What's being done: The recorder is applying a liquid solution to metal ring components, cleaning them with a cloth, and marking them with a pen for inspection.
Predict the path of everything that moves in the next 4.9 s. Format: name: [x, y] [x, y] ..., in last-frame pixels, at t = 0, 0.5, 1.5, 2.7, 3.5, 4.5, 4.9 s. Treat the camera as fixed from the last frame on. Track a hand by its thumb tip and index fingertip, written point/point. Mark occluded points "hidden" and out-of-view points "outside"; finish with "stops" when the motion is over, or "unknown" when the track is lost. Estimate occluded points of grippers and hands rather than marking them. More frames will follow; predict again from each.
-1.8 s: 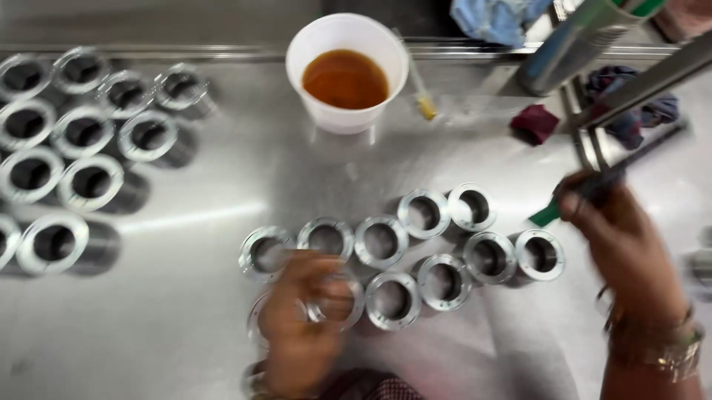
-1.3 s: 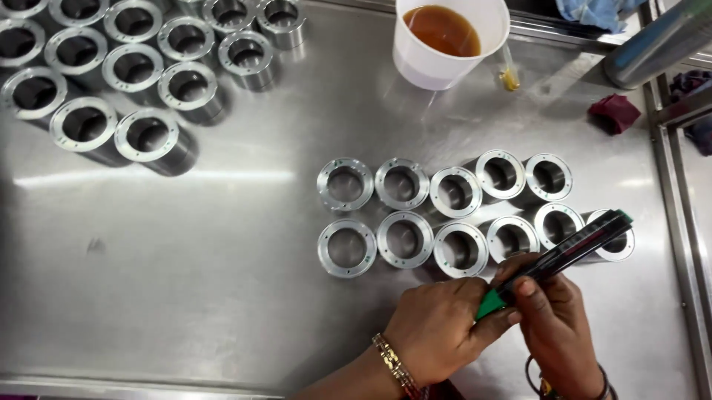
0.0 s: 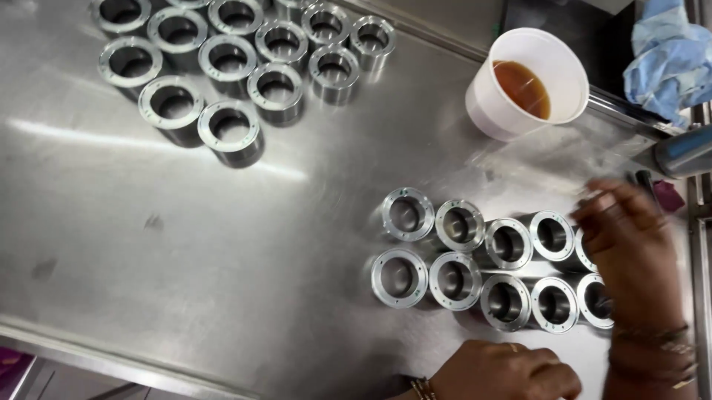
clear plastic dropper: hidden [463, 212] [486, 219] [455, 261] [466, 297] [520, 274] [533, 283]
left hand: outside/[554, 387] [568, 399]/[586, 376] outside/[577, 379] outside/[581, 378] outside/[564, 383] outside outside/[553, 398]
right hand: [609, 200]/[596, 187] [513, 232]/[510, 218] [537, 241]/[536, 230] [511, 276]/[510, 265] [523, 310]/[520, 301] [575, 301]/[574, 296] [590, 310]/[587, 308]

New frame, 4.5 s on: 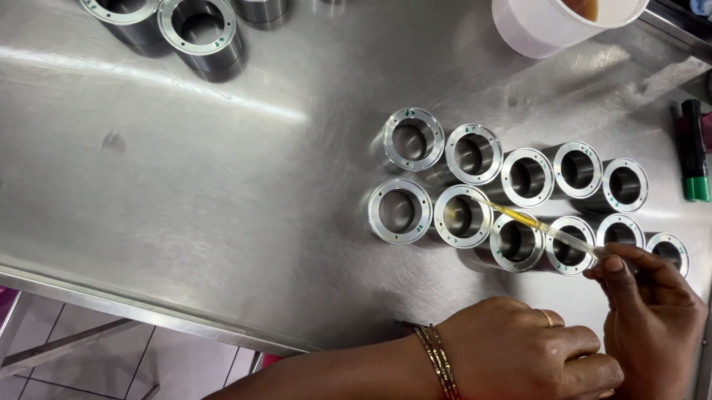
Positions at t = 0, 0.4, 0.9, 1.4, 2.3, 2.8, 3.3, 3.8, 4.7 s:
clear plastic dropper: [547, 230] [561, 241] [573, 244] [549, 208] [547, 209] [554, 171] [520, 174] [576, 214] [604, 205]
left hand: outside/[583, 375] [598, 399]/[582, 371] [594, 397]/[587, 376] [592, 392]/[574, 371] [582, 391]/[582, 373] [584, 392]/[577, 368] [591, 397]/[567, 369] outside/[571, 376] [579, 399]/[567, 381]
right hand: [611, 262]/[609, 257] [626, 272]/[622, 270] [635, 275]/[628, 273] [616, 235]/[614, 230] [614, 233]/[616, 230] [618, 195]/[618, 188] [585, 194]/[585, 185] [644, 251]/[643, 243] [670, 245]/[671, 240]

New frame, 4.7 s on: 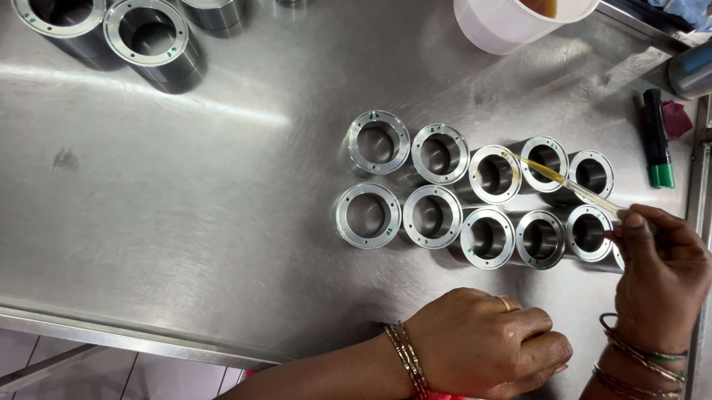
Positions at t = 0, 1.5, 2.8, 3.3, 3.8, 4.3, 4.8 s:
clear plastic dropper: [573, 186] [572, 263] [612, 271] [615, 291] [622, 266] [584, 205] [616, 186]
left hand: [556, 373]/[544, 357] [541, 381]/[536, 366] [532, 384]/[534, 367] [531, 381]/[529, 361] [530, 382]/[530, 364] [537, 378]/[528, 358] [538, 377]/[528, 359]
right hand: [635, 219]/[636, 214] [635, 300]/[633, 295] [676, 312]/[670, 311] [682, 338]/[676, 338] [689, 314]/[684, 313] [648, 241]/[648, 235] [669, 218]/[671, 214]

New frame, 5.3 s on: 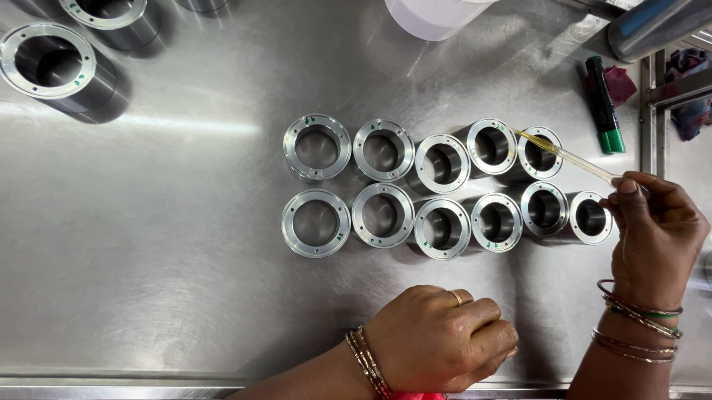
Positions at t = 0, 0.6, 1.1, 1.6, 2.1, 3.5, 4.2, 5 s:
clear plastic dropper: [573, 159] [573, 183] [582, 186] [599, 178] [619, 183] [605, 228] [609, 230] [630, 265]
right hand: [622, 184]/[623, 179] [629, 211]/[628, 206] [639, 221]/[639, 217] [658, 207]/[659, 206] [676, 214]/[677, 215] [659, 265]/[660, 261] [664, 267]/[666, 264] [690, 307]/[691, 307]

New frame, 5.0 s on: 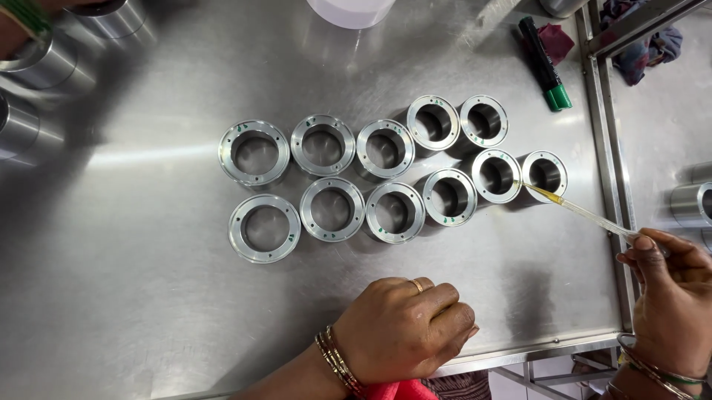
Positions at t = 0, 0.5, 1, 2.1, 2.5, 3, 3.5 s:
clear plastic dropper: [583, 213] [557, 219] [606, 217] [626, 193] [631, 218] [572, 156] hidden
left hand: [472, 335]/[454, 324] [472, 337]/[455, 325] [473, 335]/[453, 325] [471, 330]/[452, 323] [472, 332]/[451, 325] [449, 300]/[452, 246] [419, 262]/[385, 182]
right hand: [641, 243]/[643, 243] [618, 241]/[619, 238] [670, 249]/[670, 252] [685, 227]/[678, 230] [696, 252]/[691, 253] [556, 251]/[615, 146] [488, 231]/[478, 132]

